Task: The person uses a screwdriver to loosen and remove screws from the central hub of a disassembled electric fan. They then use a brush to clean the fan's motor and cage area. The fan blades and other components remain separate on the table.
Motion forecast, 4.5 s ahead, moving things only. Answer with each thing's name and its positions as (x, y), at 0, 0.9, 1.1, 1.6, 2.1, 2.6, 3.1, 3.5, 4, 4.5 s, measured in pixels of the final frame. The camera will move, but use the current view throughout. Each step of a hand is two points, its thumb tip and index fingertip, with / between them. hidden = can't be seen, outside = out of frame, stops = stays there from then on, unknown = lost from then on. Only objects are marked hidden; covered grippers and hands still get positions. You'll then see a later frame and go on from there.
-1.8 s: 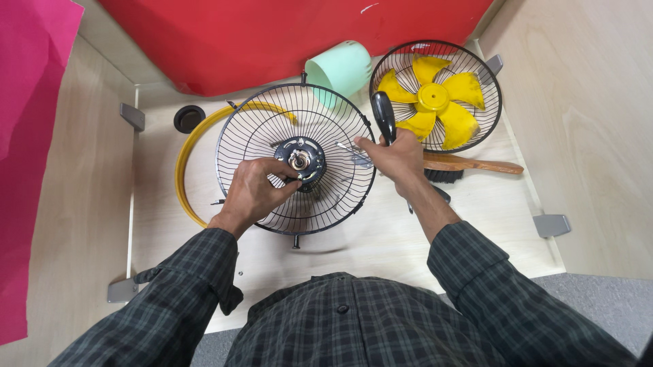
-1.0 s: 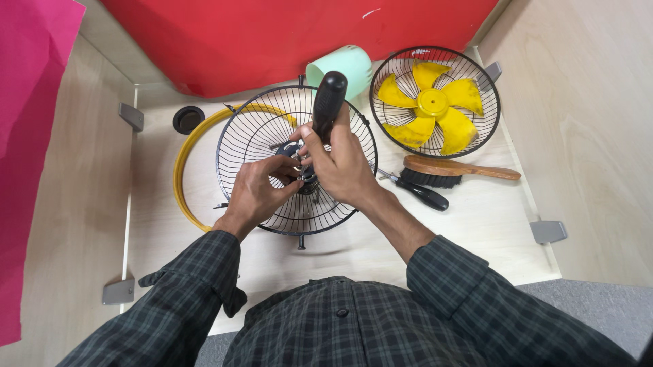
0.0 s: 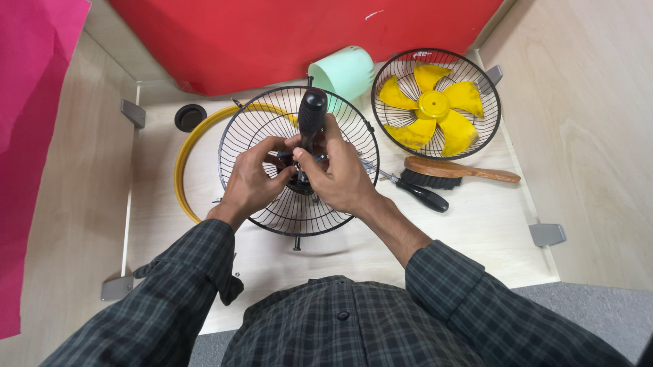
large black-handled screwdriver: (307, 141) (321, 135) (319, 138) (308, 138) (318, 138) (320, 143) (323, 142) (331, 143) (321, 148) (315, 145)
left hand: (291, 172)/(291, 149) (302, 163)/(294, 162) (301, 163)/(292, 162) (300, 165)/(295, 157) stops
right hand: (297, 151)/(301, 123) (313, 144)/(308, 118) (300, 145)/(312, 128) (292, 141)/(311, 133) (299, 141)/(321, 131) (300, 147)/(320, 138) (304, 151)/(323, 134) (312, 141)/(329, 129) (301, 149)/(314, 131) (302, 149)/(304, 133)

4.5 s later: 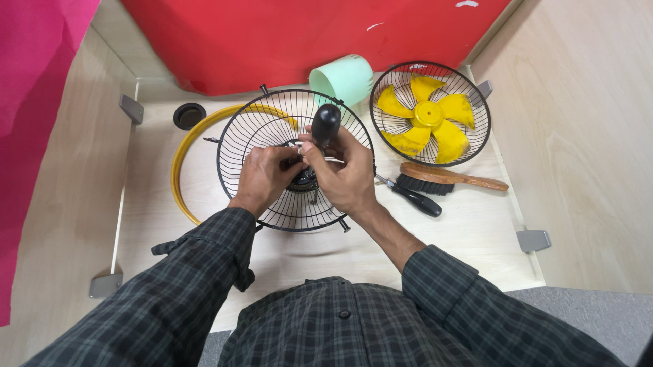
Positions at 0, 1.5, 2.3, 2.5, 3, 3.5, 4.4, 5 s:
left hand: (302, 164)/(299, 156) (303, 166)/(298, 156) (315, 184)/(308, 177) (313, 183)/(307, 176) (314, 182)/(310, 174) (315, 181)/(304, 176) (309, 182)/(302, 173) (312, 185)/(308, 166)
right hand: (307, 147)/(309, 132) (313, 139)/(316, 126) (305, 143)/(322, 137) (310, 142)/(313, 133) (310, 145)/(309, 129) (308, 147)/(310, 135) (301, 152)/(304, 149) (299, 148)/(317, 140)

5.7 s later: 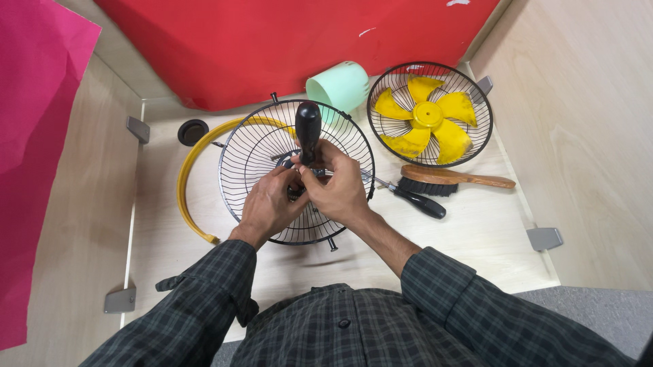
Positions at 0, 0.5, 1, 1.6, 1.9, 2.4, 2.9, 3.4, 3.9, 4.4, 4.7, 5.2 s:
large black-handled screwdriver: (307, 150) (300, 147) (314, 155) (321, 150) (320, 156) (306, 167) (292, 157) (295, 145) (300, 146) (293, 152) (302, 156) (300, 153)
right hand: (302, 170)/(299, 147) (293, 162)/(298, 146) (298, 165)/(298, 139) (306, 153)/(303, 139) (294, 160)/(310, 150) (280, 175)/(296, 159) (281, 172)/(298, 158) (291, 164)/(295, 145) (294, 161)/(300, 149) (286, 167)/(296, 152) (289, 166)/(286, 142) (290, 166)/(289, 155)

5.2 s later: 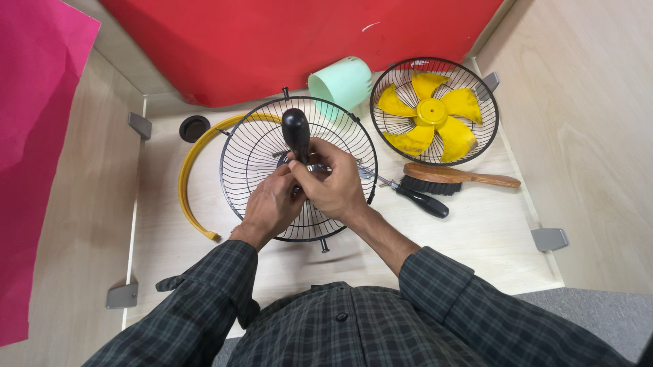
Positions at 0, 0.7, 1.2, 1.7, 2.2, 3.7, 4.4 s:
large black-handled screwdriver: (301, 152) (300, 153) (301, 155) (302, 147) (312, 152) (313, 160) (312, 160)
right hand: (291, 165)/(291, 153) (287, 166)/(304, 153) (287, 163)/(299, 156) (291, 159)/(305, 150) stops

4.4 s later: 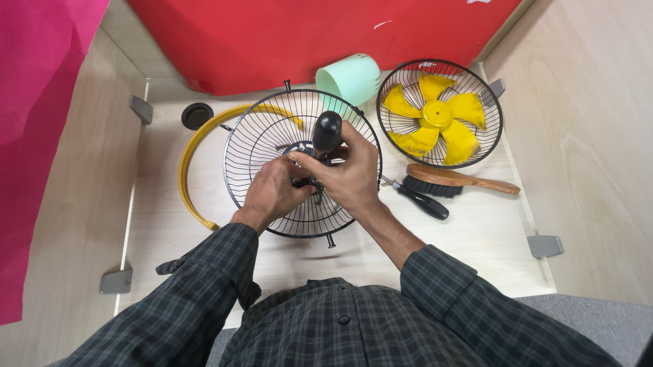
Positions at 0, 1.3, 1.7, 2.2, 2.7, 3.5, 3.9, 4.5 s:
large black-handled screwdriver: (320, 152) (324, 135) (311, 137) (323, 142) (317, 150) (395, 119) (379, 148) (375, 152)
right hand: (295, 156)/(313, 137) (306, 150)/(312, 133) (305, 154)/(313, 138) (305, 151)/(319, 126) (295, 155)/(309, 141) (373, 107)/(381, 110) (358, 162)/(378, 155) (372, 175)/(374, 159)

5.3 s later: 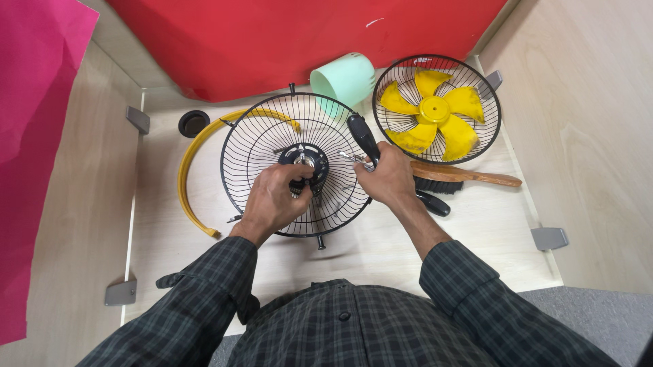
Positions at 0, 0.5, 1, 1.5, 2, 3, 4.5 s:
large black-handled screwdriver: (374, 155) (352, 135) (235, 125) (214, 183) (231, 200) (243, 194) (240, 197)
wooden brush with black bristles: (459, 176) (459, 176) (459, 176) (459, 176) (458, 176) (377, 153) (370, 166)
left hand: (304, 189)/(309, 174) (326, 133)/(327, 144) (220, 97)/(232, 113) (213, 164)/(214, 176) (243, 189)/(213, 183) (234, 136)/(233, 148) (224, 144)/(239, 156)
right hand: (359, 165)/(371, 163) (351, 138)/(351, 125) (374, 123)/(376, 131) (414, 165)/(428, 150) (439, 198)/(438, 166) (338, 146)/(366, 109) (342, 167)/(349, 128)

